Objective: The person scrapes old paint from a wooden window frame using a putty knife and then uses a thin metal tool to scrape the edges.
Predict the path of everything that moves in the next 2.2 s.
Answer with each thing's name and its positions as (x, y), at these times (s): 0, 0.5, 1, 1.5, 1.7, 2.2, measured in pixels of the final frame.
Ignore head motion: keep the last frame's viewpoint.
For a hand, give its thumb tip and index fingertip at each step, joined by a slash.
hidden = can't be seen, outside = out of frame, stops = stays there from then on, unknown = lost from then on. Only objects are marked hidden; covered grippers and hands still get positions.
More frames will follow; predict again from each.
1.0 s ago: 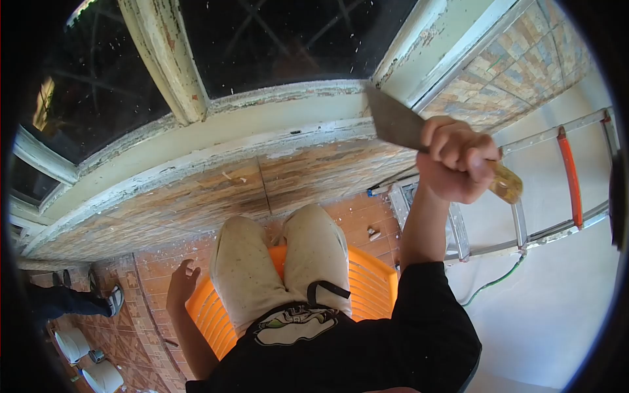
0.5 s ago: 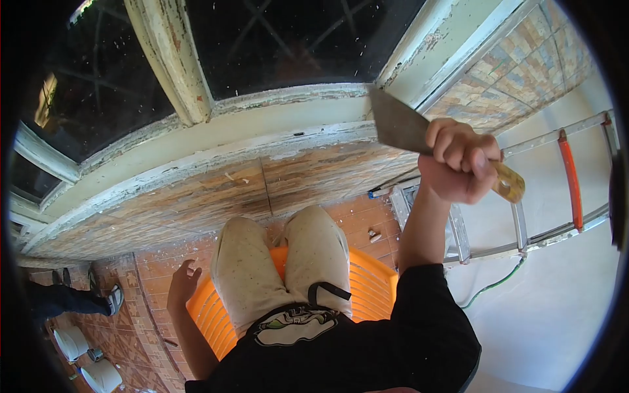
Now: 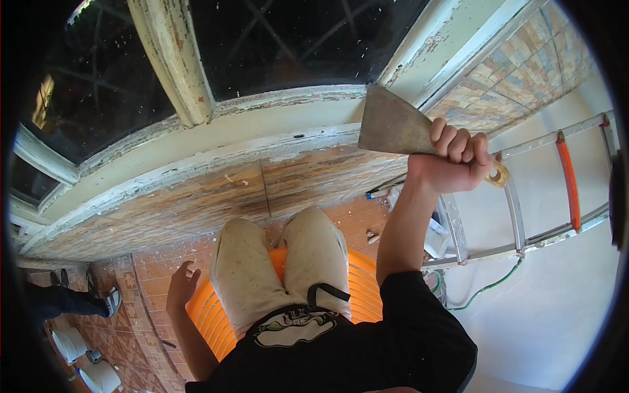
putty knife with wooden handle: (430, 140) (417, 133) (344, 232) (292, 242) (255, 238) (198, 265)
left hand: (199, 273)/(191, 263) (199, 272)/(192, 263) (184, 298)/(177, 290) (192, 324)/(182, 321) (193, 324)/(186, 329) (197, 330)/(188, 331)
right hand: (491, 144)/(473, 161) (476, 131)/(459, 157) (383, 213)/(378, 226) (306, 229)/(309, 237) (258, 237)/(262, 238) (193, 278)/(199, 266)

